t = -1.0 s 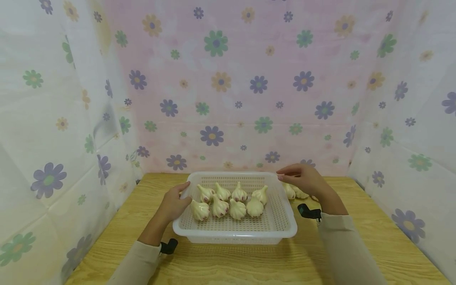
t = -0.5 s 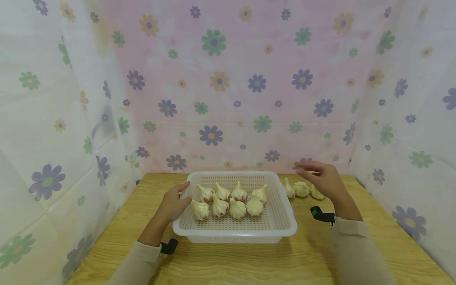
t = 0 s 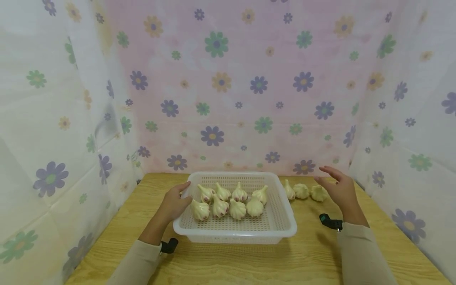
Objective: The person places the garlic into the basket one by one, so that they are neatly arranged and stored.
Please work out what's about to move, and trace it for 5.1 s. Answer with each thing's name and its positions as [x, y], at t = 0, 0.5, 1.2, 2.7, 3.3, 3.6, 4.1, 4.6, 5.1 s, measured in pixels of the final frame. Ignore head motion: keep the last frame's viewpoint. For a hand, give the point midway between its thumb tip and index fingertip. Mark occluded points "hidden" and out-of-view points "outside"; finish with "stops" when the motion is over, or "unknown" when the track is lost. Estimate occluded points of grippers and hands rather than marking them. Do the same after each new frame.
white garlic bulb: [319, 193] [319, 193] [317, 193] [312, 184] [300, 172] [289, 170] [264, 170] [242, 175] [224, 188]
right hand: [323, 172] [324, 183] [322, 188] [319, 177] [305, 165] [292, 162] [266, 163] [244, 168] [227, 184]

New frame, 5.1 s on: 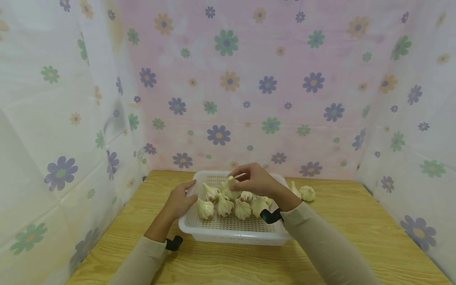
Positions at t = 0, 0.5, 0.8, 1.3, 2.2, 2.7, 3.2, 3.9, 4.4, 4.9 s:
white garlic bulb: [231, 188] [221, 201] [218, 212] [214, 222] [203, 223] stops
right hand: [233, 184] [221, 195] [218, 207] [216, 218] [211, 221] [210, 224] [211, 220] [220, 204] [242, 184] [264, 173]

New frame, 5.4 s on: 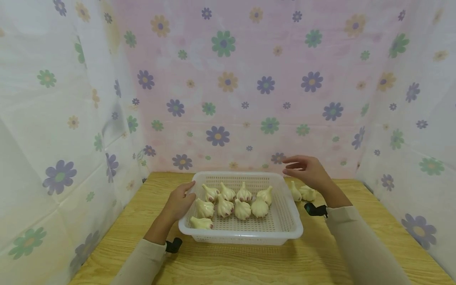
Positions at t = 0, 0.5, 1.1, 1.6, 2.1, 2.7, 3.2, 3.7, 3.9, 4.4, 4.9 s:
white garlic bulb: [308, 193] [308, 193] [308, 193] [307, 192] [307, 192] [308, 192] [309, 190] [311, 186] [311, 184] [311, 180] [310, 174]
right hand: [288, 167] [311, 170] [313, 182] [309, 187] [310, 189] [313, 189] [314, 186] [319, 180] [319, 179] [320, 175] [319, 170]

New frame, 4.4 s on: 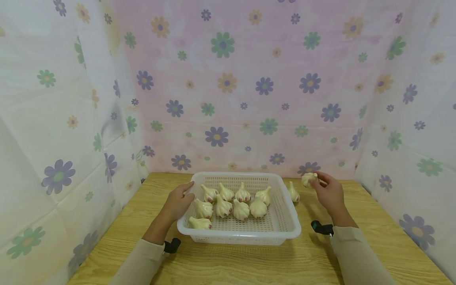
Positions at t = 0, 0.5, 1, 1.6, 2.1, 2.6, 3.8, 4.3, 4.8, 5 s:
white garlic bulb: [309, 180] [308, 174] [305, 168] [295, 168] [278, 168] [263, 172] [238, 208] [231, 218] [227, 224] [226, 225]
right hand: [318, 175] [317, 170] [313, 165] [302, 164] [286, 165] [270, 169] [238, 203] [235, 214] [227, 221] [226, 222]

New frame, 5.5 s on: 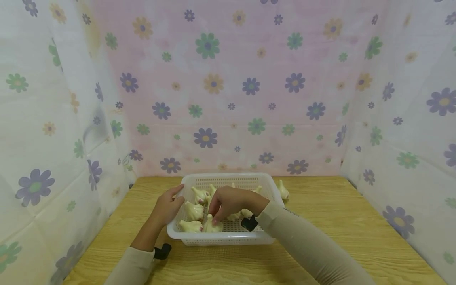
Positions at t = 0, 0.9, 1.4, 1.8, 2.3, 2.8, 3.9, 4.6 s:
white garlic bulb: [213, 226] [237, 225] [237, 225] [237, 225] [237, 225] [236, 226] [221, 226] [218, 226]
right hand: [215, 223] [224, 209] [233, 202] [240, 204] [245, 221] [239, 227] [229, 222] [224, 227]

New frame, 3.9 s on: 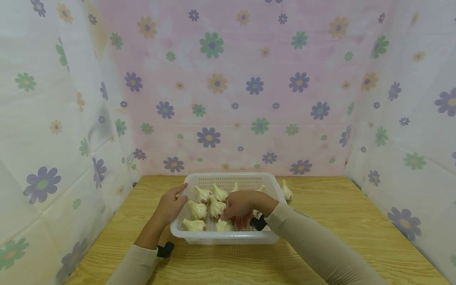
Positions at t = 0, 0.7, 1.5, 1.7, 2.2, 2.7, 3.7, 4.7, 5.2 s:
right hand: [232, 222] [227, 227] [230, 224] [228, 226] [237, 203] [261, 184] [290, 176] [287, 189] [289, 183]

